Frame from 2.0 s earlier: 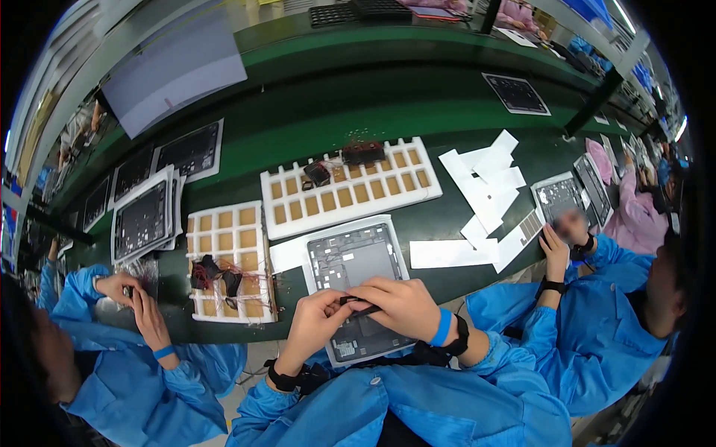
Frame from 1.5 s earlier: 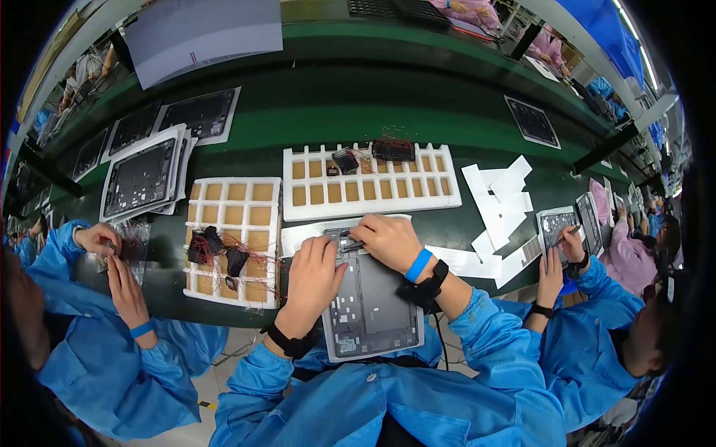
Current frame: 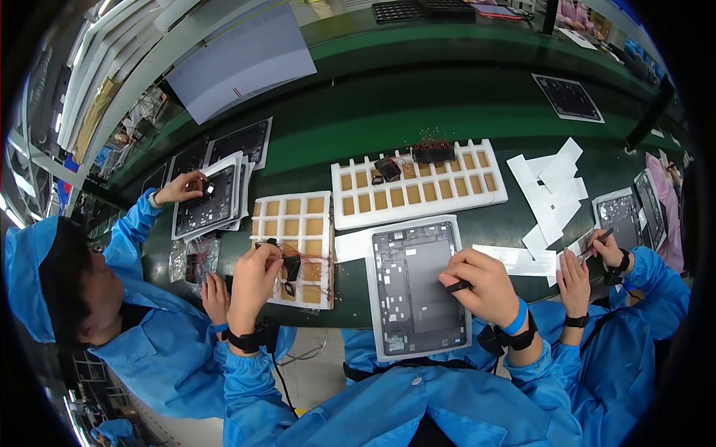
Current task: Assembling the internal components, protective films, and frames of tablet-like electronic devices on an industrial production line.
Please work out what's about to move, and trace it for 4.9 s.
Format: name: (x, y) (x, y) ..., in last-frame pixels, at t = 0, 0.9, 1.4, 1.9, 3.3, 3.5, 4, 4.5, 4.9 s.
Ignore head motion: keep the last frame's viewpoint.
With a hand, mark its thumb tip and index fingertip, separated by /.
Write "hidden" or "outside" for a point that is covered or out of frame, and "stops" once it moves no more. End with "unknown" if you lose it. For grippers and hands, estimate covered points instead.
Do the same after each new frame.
tablet housing on white protective sheet: (418, 288) (418, 288) (418, 288) (418, 288) (431, 295) (432, 280) (353, 125) (349, 122) (314, 129)
black pen-shaped tool: (459, 286) (417, 328) (458, 243) (435, 257) (493, 328) (514, 300) (523, 311) (513, 314) (464, 258)
small black speaker module with wires: (272, 245) (382, 285) (430, 232) (428, 234) hidden hidden hidden hidden hidden
left hand: (281, 266)/(279, 260) (370, 286)/(371, 278) (418, 254)/(421, 234) (411, 261)/(419, 248) (389, 241)/(384, 236) (368, 217)/(363, 216) (293, 131)/(289, 134) (296, 146)/(297, 143) (390, 273)/(388, 270)
right hand: (446, 283)/(446, 277) (417, 302)/(407, 289) (459, 238)/(457, 231) (446, 244)/(446, 242) (469, 331)/(469, 336) (492, 301)/(481, 307) (513, 301)/(503, 313) (500, 303)/(492, 314) (444, 253)/(443, 265)

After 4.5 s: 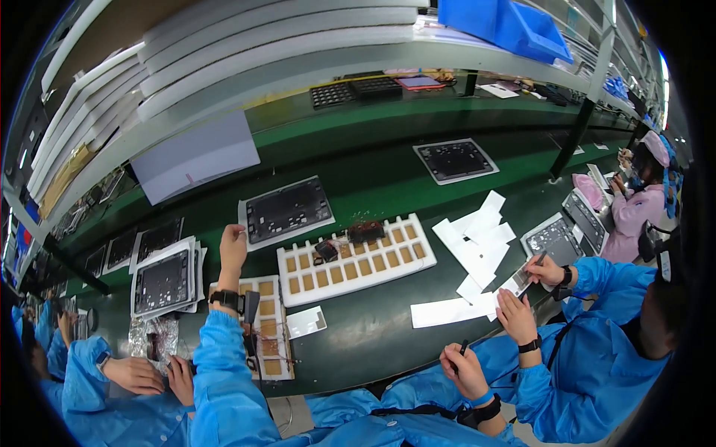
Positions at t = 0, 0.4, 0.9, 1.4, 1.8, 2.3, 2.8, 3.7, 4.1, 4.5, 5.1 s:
tablet housing on white protective sheet: (286, 210) (218, 237) stops
black pen-shaped tool: (461, 353) (402, 317) (378, 285) stops
left hand: (241, 233)/(241, 230) (338, 341)/(335, 339) (350, 341)/(344, 344) (351, 340)/(345, 343) (351, 339)/(346, 342) (352, 340)/(347, 341) (351, 340)/(346, 342) (274, 310)/(282, 322) (275, 308)/(287, 323) (261, 318)/(282, 336) (272, 310)/(282, 336)
right hand: (446, 347)/(441, 358) (383, 316)/(384, 327) (364, 287)/(364, 298) stops

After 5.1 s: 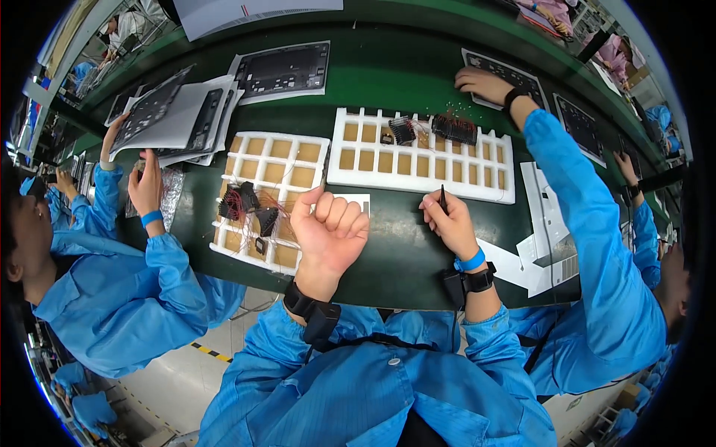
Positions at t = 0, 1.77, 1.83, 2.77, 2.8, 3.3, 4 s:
tablet housing on white protective sheet: (580, 127) (580, 127) (580, 127) (555, 122) (556, 121) (580, 103) (412, 283)
black pen-shaped tool: (442, 200) (473, 152) (495, 147) (578, 117) (581, 116) (614, 105) hidden
left hand: (317, 186)/(318, 224) (373, 215)/(370, 222) (364, 206)/(361, 216) (386, 220)/(376, 228) (387, 220)/(377, 228) (390, 217)/(388, 226) (372, 250)/(372, 232)
right hand: (427, 200)/(422, 209) (457, 154)/(451, 167) (482, 142)/(474, 150) (542, 121)/(542, 121) (544, 119)/(545, 120) (621, 120)/(623, 109) (440, 351)/(437, 344)

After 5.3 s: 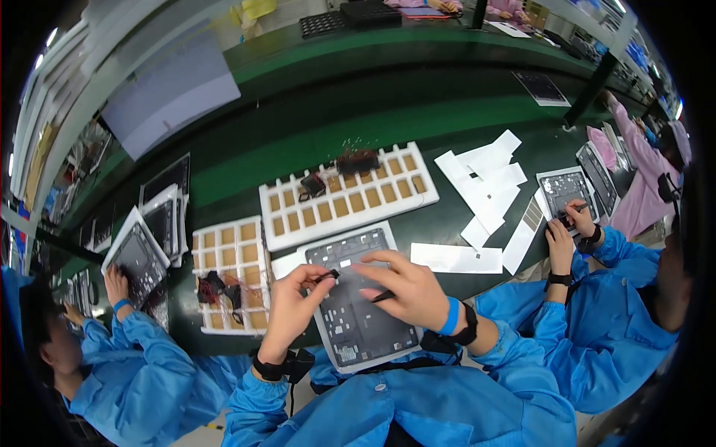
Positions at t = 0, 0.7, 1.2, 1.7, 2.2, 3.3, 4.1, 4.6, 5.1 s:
black pen-shaped tool: (383, 296) (342, 262) (342, 269) (346, 266) (341, 172) (414, 144) (396, 289) (372, 318) (374, 253)
small black speaker module with wires: (329, 275) (325, 254) (325, 252) (327, 251) hidden (329, 247) (329, 247) (329, 247) hidden
small black speaker module with wires: hidden hidden hidden hidden hidden (230, 298) (327, 299) (353, 297) (359, 243)
left hand: (328, 280)/(324, 270) (322, 271)/(319, 258) (326, 275)/(327, 251) (340, 278)/(334, 250) (332, 274)/(325, 254) (227, 305)/(226, 298) (322, 304)/(324, 286) (346, 302)/(354, 288) (351, 266)/(352, 246)
right hand: (369, 290)/(361, 271) (350, 252)/(344, 250) (352, 258)/(346, 252) (358, 255)/(345, 245) (348, 170)/(339, 160) (396, 163)/(392, 167) (381, 292)/(373, 282) (378, 303)/(361, 297) (378, 243)/(378, 239)

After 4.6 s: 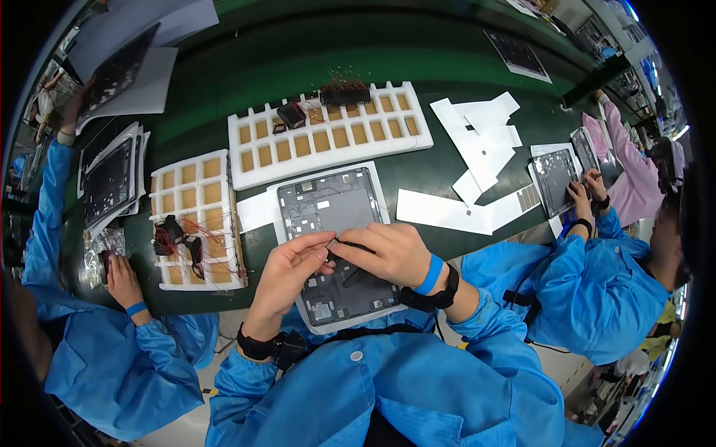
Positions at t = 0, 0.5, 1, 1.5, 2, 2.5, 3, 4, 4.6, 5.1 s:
tablet housing on white protective sheet: (339, 246) (339, 246) (339, 246) (350, 247) (354, 232) (324, 214) (253, 73) (236, 84) stops
black pen-shaped tool: (352, 272) (356, 196) (353, 215) (417, 259) (394, 269) (441, 225) (462, 272) (344, 165) (347, 176) (350, 173)
small black speaker module with wires: (331, 245) (339, 184) (343, 183) hidden hidden hidden hidden hidden hidden hidden
left hand: (322, 251)/(332, 235) (329, 209)/(331, 187) (328, 218)/(338, 189) (305, 195)/(306, 178) (294, 179)/(289, 178) (256, 144)/(258, 140) (199, 88)/(200, 89) (288, 225)/(294, 222) (297, 225)/(299, 222) (299, 225)/(301, 222)
right hand: (360, 254)/(342, 245) (361, 185)/(362, 180) (358, 197)/(353, 183) (413, 260)/(411, 256) (380, 275)/(374, 273) (418, 226)/(403, 237) (449, 262)/(440, 265) (324, 172)/(320, 186) (329, 175)/(323, 197) (332, 172)/(325, 196)

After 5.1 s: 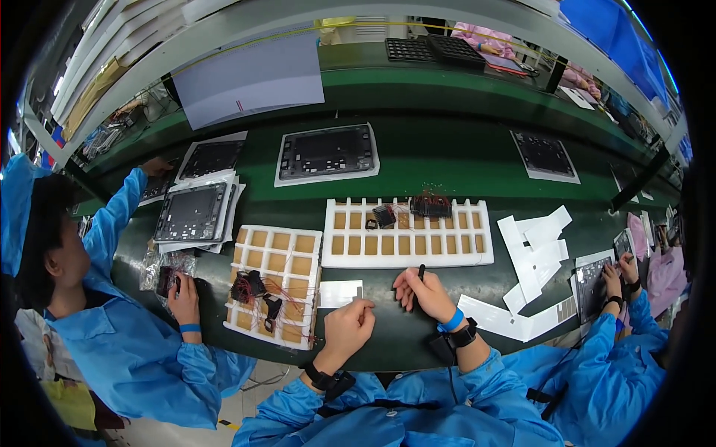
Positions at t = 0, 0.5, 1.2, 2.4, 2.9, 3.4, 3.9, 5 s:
black pen-shaped tool: (421, 274) (422, 277) (378, 145) (353, 127) (347, 123) (363, 129) (465, 305) (470, 333)
left hand: (368, 308)/(370, 306) (369, 308)/(371, 306) (376, 333)/(378, 329) (370, 355)/(369, 345) (367, 351)/(370, 341) (359, 348)/(358, 346) (286, 152)/(284, 152) (296, 149)/(295, 148)
right hand: (407, 270)/(396, 288) (418, 263)/(398, 287) (362, 149)/(364, 143) (342, 132)/(351, 136) (335, 128)/(338, 129) (343, 140)/(346, 140) (448, 303)/(442, 310) (452, 328)/(448, 334)

